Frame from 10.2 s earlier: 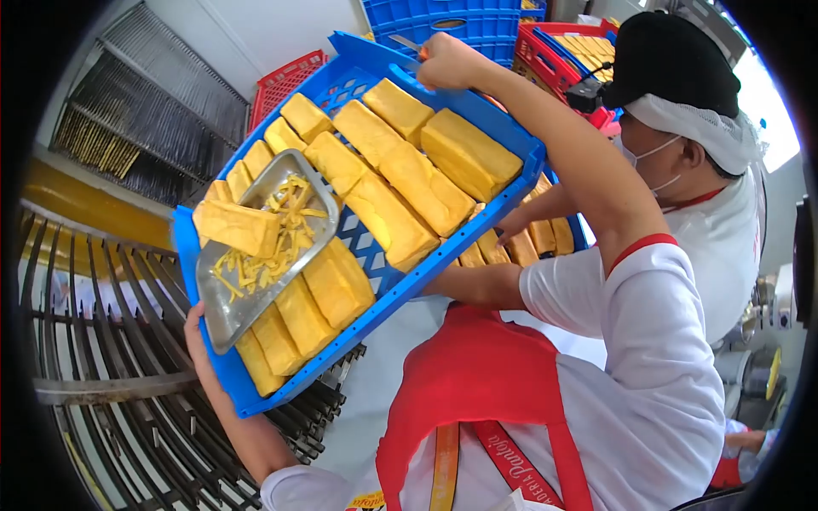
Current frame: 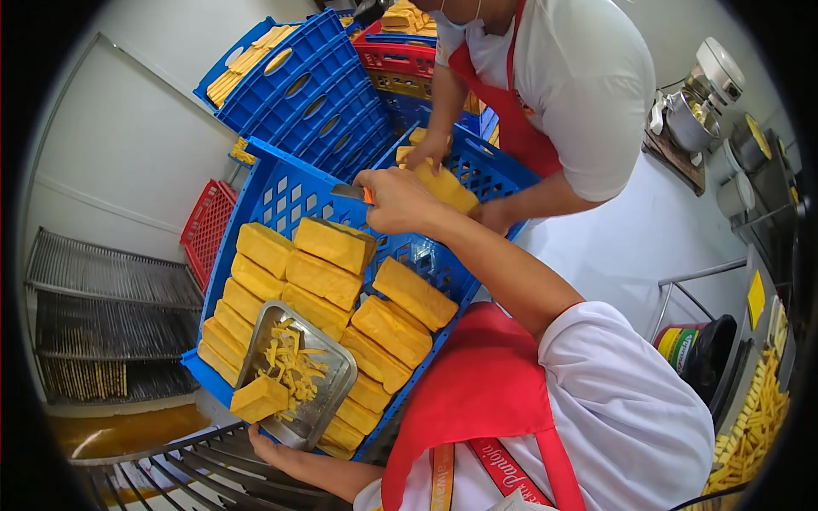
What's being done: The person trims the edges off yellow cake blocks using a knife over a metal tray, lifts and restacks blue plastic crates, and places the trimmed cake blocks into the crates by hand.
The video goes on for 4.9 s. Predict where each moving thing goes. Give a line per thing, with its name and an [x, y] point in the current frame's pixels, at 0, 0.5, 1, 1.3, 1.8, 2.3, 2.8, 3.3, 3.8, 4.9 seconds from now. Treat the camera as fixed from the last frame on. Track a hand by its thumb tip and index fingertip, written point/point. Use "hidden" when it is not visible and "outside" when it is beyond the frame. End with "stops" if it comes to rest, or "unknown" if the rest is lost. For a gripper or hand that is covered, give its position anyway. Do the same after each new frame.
metal tray: [297, 374] [295, 374] [296, 374] [295, 374] [296, 374] [298, 374] [308, 371] [313, 370] [312, 359] [354, 365]
orange-handled knife: [364, 195] [366, 195] [369, 196] [369, 197] [369, 197] [371, 196] [402, 205] [410, 213] [401, 204] [397, 197]
yellow cake block: [259, 399] [260, 398] [258, 398] [258, 397] [257, 396] [258, 395] [268, 389] [276, 382] [279, 368] [324, 360]
yellow cake block: [266, 249] [266, 248] [267, 247] [268, 247] [270, 247] [272, 249] [291, 255] [298, 256] stops
left hand: [249, 421]/[258, 416] [249, 421]/[257, 415] [246, 420]/[254, 413] [246, 420]/[254, 413] [244, 418]/[252, 411] [247, 419]/[256, 413] [256, 416]/[261, 414] [261, 409]/[265, 407] [259, 400]/[271, 405] [407, 389]/[407, 386]
right hand: [376, 212]/[362, 195] [376, 211]/[363, 195] [382, 213]/[367, 194] [384, 214]/[368, 195] [383, 215]/[368, 197] [379, 213]/[367, 196] [398, 224]/[394, 208] [406, 231]/[400, 208] [387, 222]/[397, 209] [381, 216]/[391, 194]

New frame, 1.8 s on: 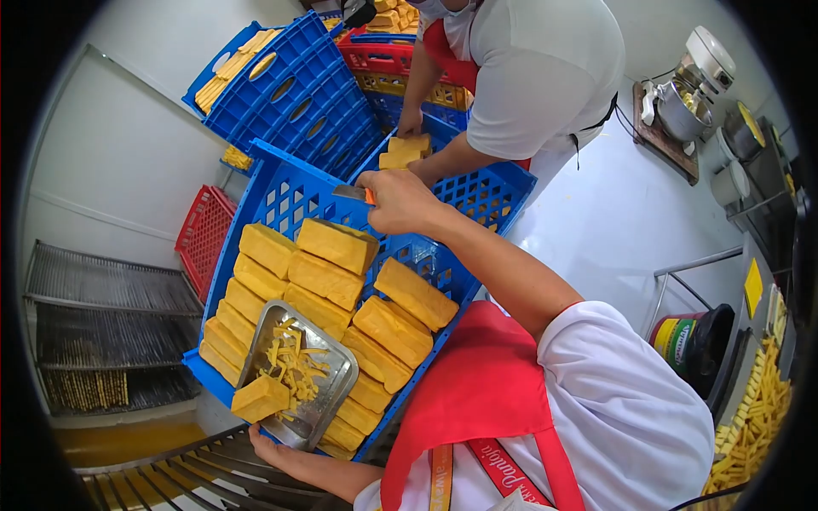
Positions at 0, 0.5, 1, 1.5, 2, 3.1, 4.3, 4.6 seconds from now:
metal tray: [298, 374] [300, 374] [309, 372] [313, 371] [312, 360] [354, 365] [356, 326] [356, 326]
orange-handled knife: [366, 195] [368, 195] [398, 203] [406, 210] [397, 201] [392, 195] [404, 188] [403, 186]
yellow cake block: [261, 399] [261, 397] [270, 391] [278, 384] [281, 370] [326, 359] [315, 336] [315, 336]
yellow cake block: [268, 249] [270, 250] [288, 256] [296, 256] stops
left hand: [248, 421]/[256, 414] [251, 422]/[259, 416] [260, 419]/[265, 417] [264, 412]/[268, 409] [262, 402]/[274, 407] [409, 384]/[409, 381] [310, 387]/[263, 382] [297, 370]/[257, 366]
right hand: [381, 213]/[364, 195] [376, 211]/[364, 195] [395, 221]/[390, 206] [403, 228]/[396, 205] [384, 219]/[393, 206] [378, 214]/[386, 191] [385, 208]/[402, 196] [386, 205]/[402, 194]

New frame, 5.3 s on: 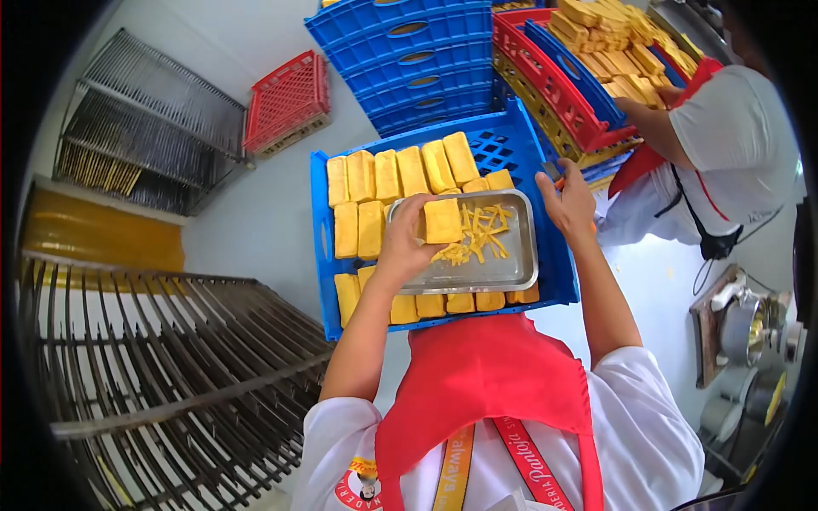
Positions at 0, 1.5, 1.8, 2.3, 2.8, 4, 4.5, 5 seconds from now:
orange-handled knife: [560, 183] [477, 251] [492, 231] [485, 228] [486, 243] [503, 229] [496, 239] [476, 239]
yellow cake block: [441, 221] [438, 234] [441, 228] [433, 226] [430, 228] [442, 243] [440, 234] [434, 231]
left hand: [445, 243]/[434, 200] [427, 201]/[436, 204] [437, 213]/[445, 214] [429, 219]/[422, 217] [418, 219]/[426, 221] [449, 267]/[433, 229] [455, 258]/[435, 225] [454, 242]/[424, 241]
right hand: [543, 172]/[563, 162] [461, 258]/[474, 262] [472, 225]/[484, 236] [450, 253]/[489, 230] [445, 259]/[481, 245] [461, 275]/[479, 219] [456, 261]/[482, 233] [437, 261]/[473, 226]

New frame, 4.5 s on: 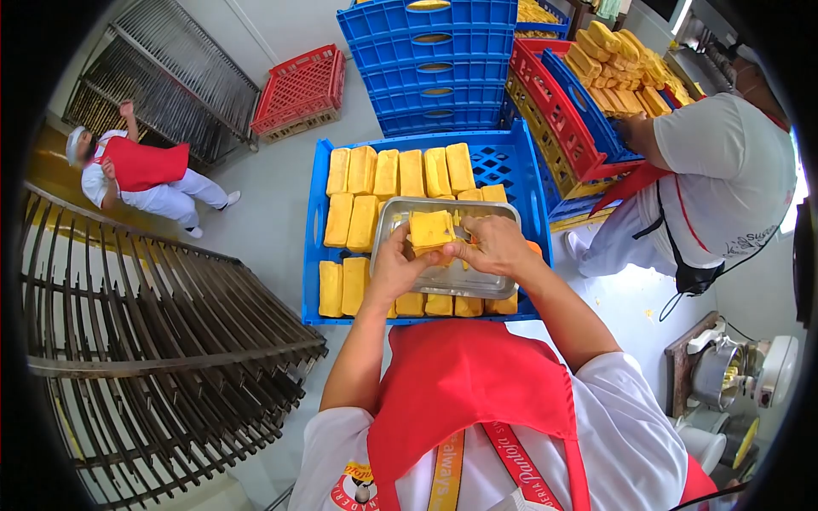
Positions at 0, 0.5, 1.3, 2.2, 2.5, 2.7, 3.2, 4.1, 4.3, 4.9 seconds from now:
orange-handled knife: [483, 241] [464, 240] [471, 232] [490, 249] [514, 245] [514, 244] [495, 249] [527, 259] [547, 266] [542, 245]
yellow cake block: [431, 230] [425, 227] [443, 244] [461, 231] [470, 244] [471, 244] [465, 234] [454, 198] [504, 152] [494, 146]
left hand: [442, 254]/[427, 221] [443, 240]/[414, 234] [449, 253]/[430, 244] [464, 249]/[451, 248] [472, 264]/[454, 256] [471, 266]/[454, 257] [461, 255]/[450, 248] [435, 181]/[414, 192] [490, 128]/[473, 142] [289, 274]/[291, 294]
right hand: [443, 255]/[471, 235] [424, 254]/[463, 228] [448, 237]/[475, 237] [469, 251]/[486, 261] [478, 261]/[499, 237] [473, 271]/[497, 237] [472, 258]/[493, 252] [505, 270]/[514, 247] [519, 268]/[528, 251] [543, 251]/[537, 217]

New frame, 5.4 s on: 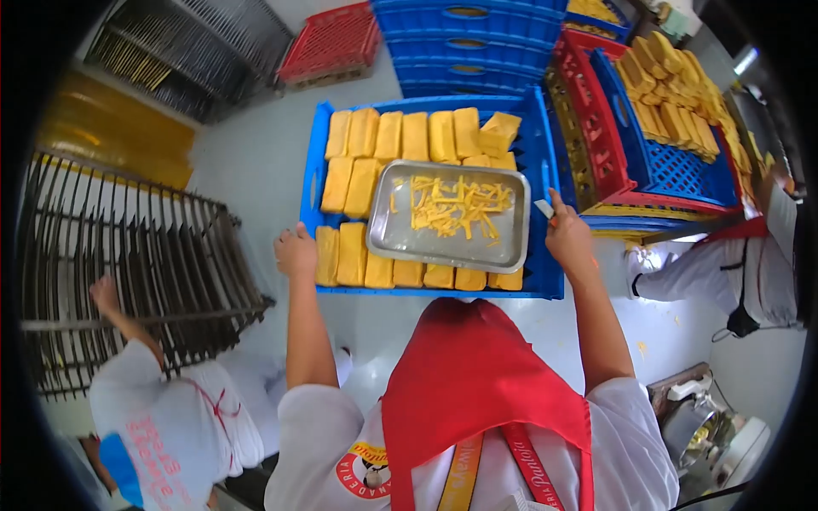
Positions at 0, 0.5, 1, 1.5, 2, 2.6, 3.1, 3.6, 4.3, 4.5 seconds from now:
orange-handled knife: [553, 218] [559, 223] [559, 222] [561, 220] [561, 218] [548, 188] [569, 217] [558, 185] [533, 187] [527, 197]
yellow cake block: [498, 134] [503, 121] [514, 128] [519, 119] [520, 128] stops
yellow cake block: [467, 133] [467, 133] [467, 133] [467, 133] [486, 129] [441, 187] [457, 167] [473, 174] [464, 170] [460, 173]
left hand: [300, 223]/[294, 233] [514, 142]/[497, 120] [520, 131]/[497, 127] [532, 140]/[512, 118] [494, 136]/[479, 115] [423, 166]/[441, 168] [444, 140]/[464, 146] [476, 141]/[493, 148] [465, 143]/[479, 145] [459, 148]/[463, 146]
right hand: [557, 223]/[555, 188] [557, 226]/[555, 190] [556, 225]/[554, 188] [555, 224]/[553, 187] [556, 221]/[554, 188] [538, 177]/[543, 184] [565, 210]/[565, 220] [548, 175]/[555, 187] [516, 170]/[524, 191] [516, 169]/[515, 205]

